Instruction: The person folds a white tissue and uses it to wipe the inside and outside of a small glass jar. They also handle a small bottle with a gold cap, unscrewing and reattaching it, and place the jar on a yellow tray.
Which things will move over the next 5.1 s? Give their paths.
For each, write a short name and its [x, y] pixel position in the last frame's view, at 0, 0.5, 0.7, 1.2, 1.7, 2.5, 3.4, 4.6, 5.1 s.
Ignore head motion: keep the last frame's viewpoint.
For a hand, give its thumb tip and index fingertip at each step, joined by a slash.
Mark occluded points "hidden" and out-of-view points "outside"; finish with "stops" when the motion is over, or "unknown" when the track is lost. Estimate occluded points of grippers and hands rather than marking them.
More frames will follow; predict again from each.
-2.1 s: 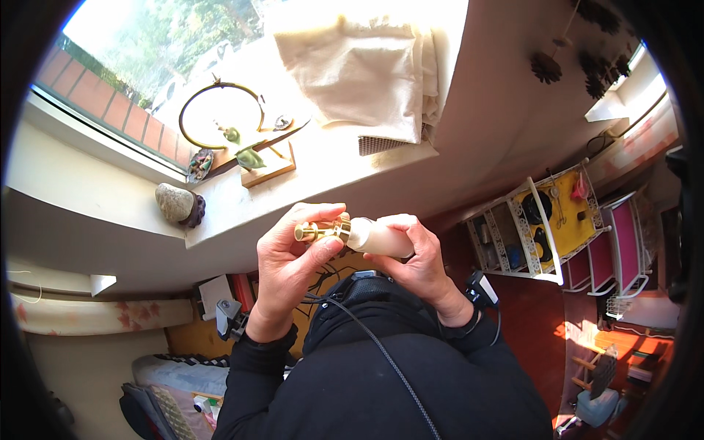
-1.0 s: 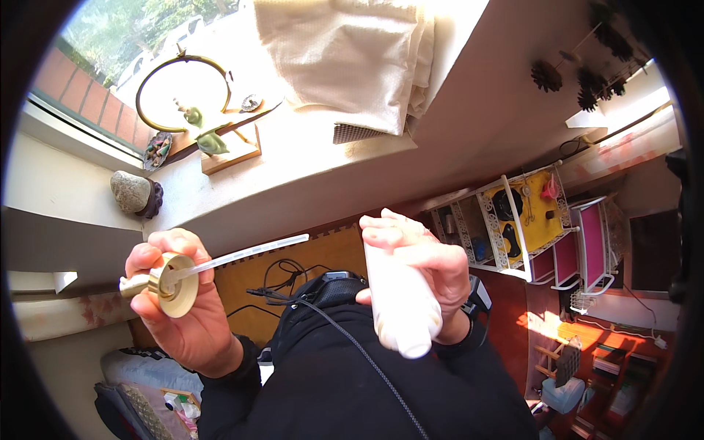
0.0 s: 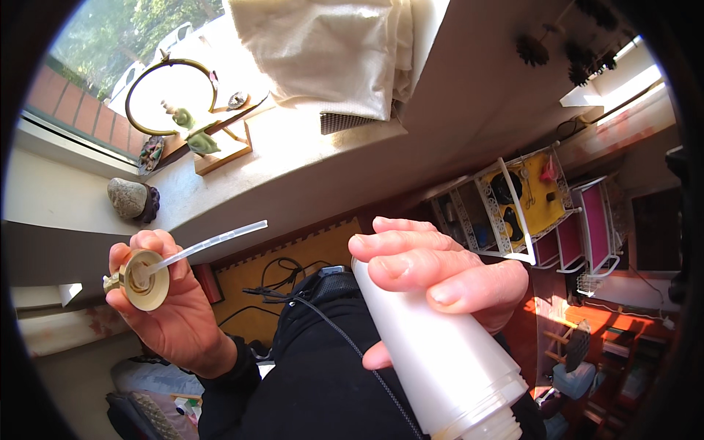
white cosmetic bottle: [432, 350] [433, 351] [432, 353] [359, 223] [355, 222] [409, 238] [457, 250] [440, 244] [451, 263]
gold pump cap with tube: [142, 278] [141, 272] [140, 273] [166, 291] [242, 250] [368, 231] [448, 246] [415, 231] [445, 243]
left hand: [105, 303]/[117, 240] [105, 296]/[116, 234] [103, 298]/[116, 237] [134, 335]/[145, 256] [234, 272]/[245, 221] [387, 254]/[385, 203] [444, 262]/[460, 219] [411, 232]/[399, 213] [425, 249]/[447, 231]
right hand: [359, 366]/[437, 295] [350, 359]/[445, 302] [344, 359]/[443, 314] [349, 235]/[367, 194] [357, 234]/[363, 199] [394, 261]/[396, 221] [447, 271]/[446, 233] [430, 259]/[439, 229] [439, 277]/[439, 248]

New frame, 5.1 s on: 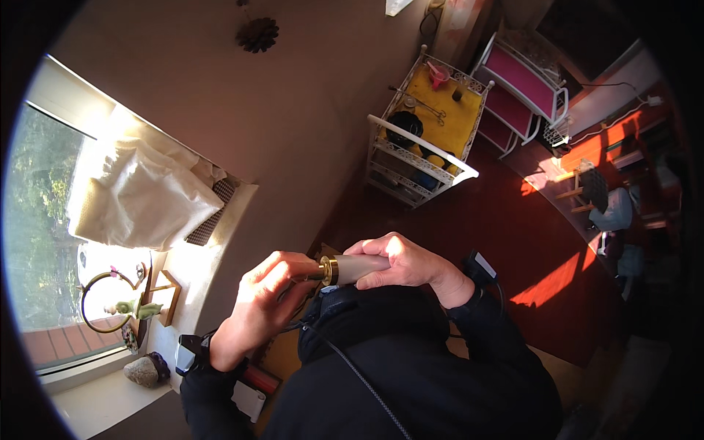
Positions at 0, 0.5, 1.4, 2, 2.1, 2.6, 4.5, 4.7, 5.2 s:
white cosmetic bottle: [361, 267] [425, 181] [452, 90] [418, 87] stops
gold pump cap with tube: [323, 271] [391, 174] [448, 83] [419, 81] stops
small bottle with silver cap: [459, 92] [459, 92] [459, 92] [459, 92] [459, 92] [443, 84] [421, 69] stops
left hand: [316, 285]/[316, 260] [394, 170]/[387, 155] [429, 120]/[416, 103] [376, 150]/[371, 143] [378, 150]/[371, 143] [376, 155]/[369, 150] [252, 291]/[246, 285] [259, 288]/[254, 281] [343, 238]/[338, 233]
right hand: [354, 290]/[343, 262] [423, 200]/[415, 168] [446, 107]/[446, 92] [414, 114]/[421, 105] [430, 116]/[442, 111] [433, 93]/[439, 91] [391, 190]/[416, 194] [405, 185]/[428, 194] [426, 116]/[425, 104]

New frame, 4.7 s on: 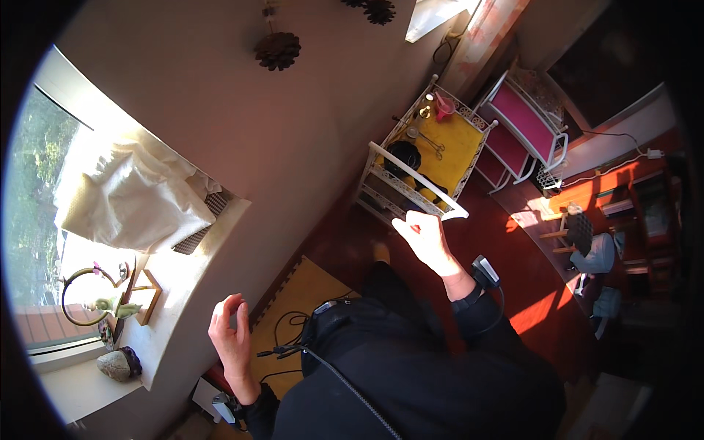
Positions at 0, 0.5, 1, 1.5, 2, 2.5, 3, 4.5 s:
clear glass jar: [412, 133] [412, 133] [412, 133] [412, 133] [409, 137] [425, 138] [462, 128] hidden
round glass jar lid: [412, 131] [412, 131] [405, 137] [420, 166] [423, 164] [425, 163] stops
left hand: [241, 304]/[237, 297] [329, 265]/[325, 259] [377, 258]/[371, 251] [386, 253]/[380, 245] [389, 260]/[383, 251] [392, 263]/[387, 255] [401, 243]/[396, 235] [486, 230]/[479, 224]
right hand: [397, 221]/[419, 232] [426, 148]/[427, 135] [403, 146]/[400, 133] [417, 176]/[416, 165] [402, 156]/[401, 139] [415, 154]/[416, 140] [463, 131]/[461, 123] [419, 134]/[415, 120]

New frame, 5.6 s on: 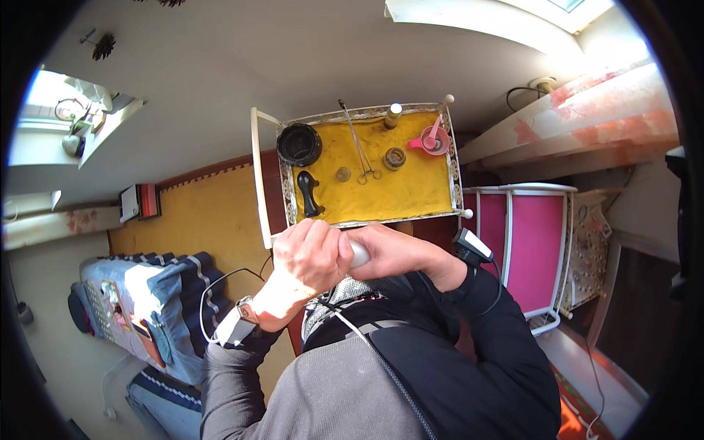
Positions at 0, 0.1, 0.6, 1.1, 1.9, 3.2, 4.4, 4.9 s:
white cosmetic bottle: [356, 254] [365, 247] [412, 218] [415, 209] [413, 202] [425, 207] [421, 201] [434, 207]
gold pump cap with tube: hidden hidden [401, 212] [407, 200] [399, 198] [411, 205] stops
left hand: [340, 236]/[333, 241] [352, 224]/[342, 234] [398, 234]/[382, 202] [412, 209]/[394, 200] [396, 211]/[387, 200] [408, 213]/[390, 209] [387, 200]/[377, 207] [390, 204]/[378, 209]
right hand: [348, 272]/[341, 255] [362, 260]/[357, 240] [406, 235]/[406, 215] [413, 221]/[406, 203] [413, 214]/[410, 190] [411, 227]/[408, 194] [422, 217]/[427, 186] [416, 226]/[418, 186]

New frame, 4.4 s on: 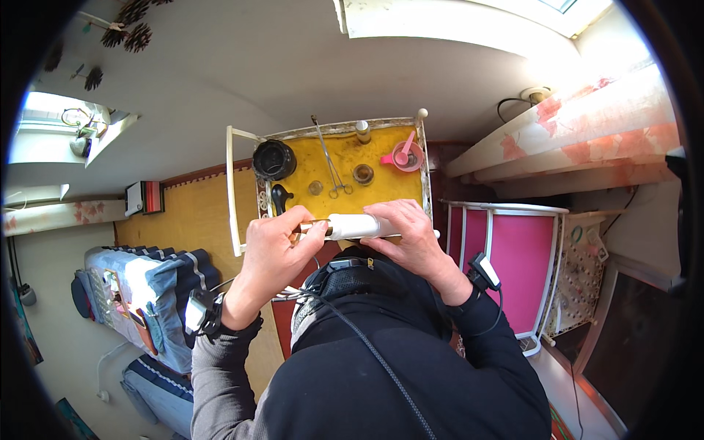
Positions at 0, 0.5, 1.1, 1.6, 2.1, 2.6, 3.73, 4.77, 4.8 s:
white cosmetic bottle: [361, 225] [372, 232] [368, 231] [376, 229] [354, 244] [368, 257] [385, 245] [384, 250] [384, 251]
gold pump cap with tube: [313, 229] [303, 236] [293, 259] [278, 266] [320, 245] [329, 258] [347, 245] [352, 256] [353, 256]
left hand: [316, 226]/[310, 231] [309, 232]/[300, 236] [302, 255]/[283, 256] [294, 259]/[274, 262] [331, 245]/[314, 243] [337, 262]/[342, 237] [360, 250]/[353, 235] [359, 266]/[356, 247] [358, 265]/[356, 246]
right hand: [366, 240]/[368, 211] [357, 249]/[356, 211] [357, 241]/[359, 213] [363, 238]/[367, 212] [353, 254]/[343, 217] [351, 278]/[347, 215] [377, 260]/[375, 210] [371, 270]/[361, 215] [371, 271]/[361, 219]

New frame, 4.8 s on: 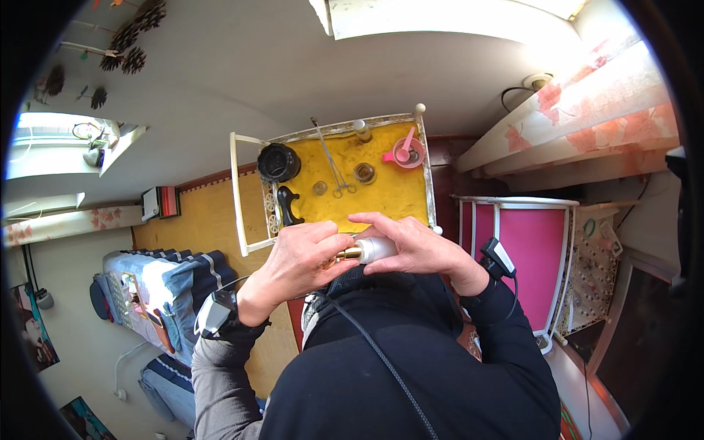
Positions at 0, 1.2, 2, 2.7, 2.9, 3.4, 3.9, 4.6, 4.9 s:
white cosmetic bottle: [377, 249] [354, 238] [374, 252] [387, 231] [360, 202] [311, 166] [307, 156] stops
gold pump cap with tube: [345, 254] [324, 233] [350, 259] [353, 226] [321, 205] [300, 170] [298, 162] [295, 152] [295, 152]
pink plastic scoop: [405, 147] [405, 147] [405, 147] [405, 147] [405, 147] [405, 147] [405, 147] [408, 156] [394, 185]
left hand: [351, 263]/[348, 244] [329, 219]/[326, 193] [352, 271]/[359, 240] [360, 236]/[363, 210] [338, 208]/[334, 194] [308, 172]/[301, 164] [303, 157]/[299, 146] [358, 196]/[356, 189] [357, 202]/[347, 180]
right hand: [365, 269]/[353, 217] [347, 255]/[343, 214] [362, 273]/[347, 214] [369, 239]/[343, 201] [368, 210]/[360, 191] [375, 183]/[380, 194] [403, 194]/[410, 188] [420, 167]/[421, 164] [404, 194]/[409, 198]

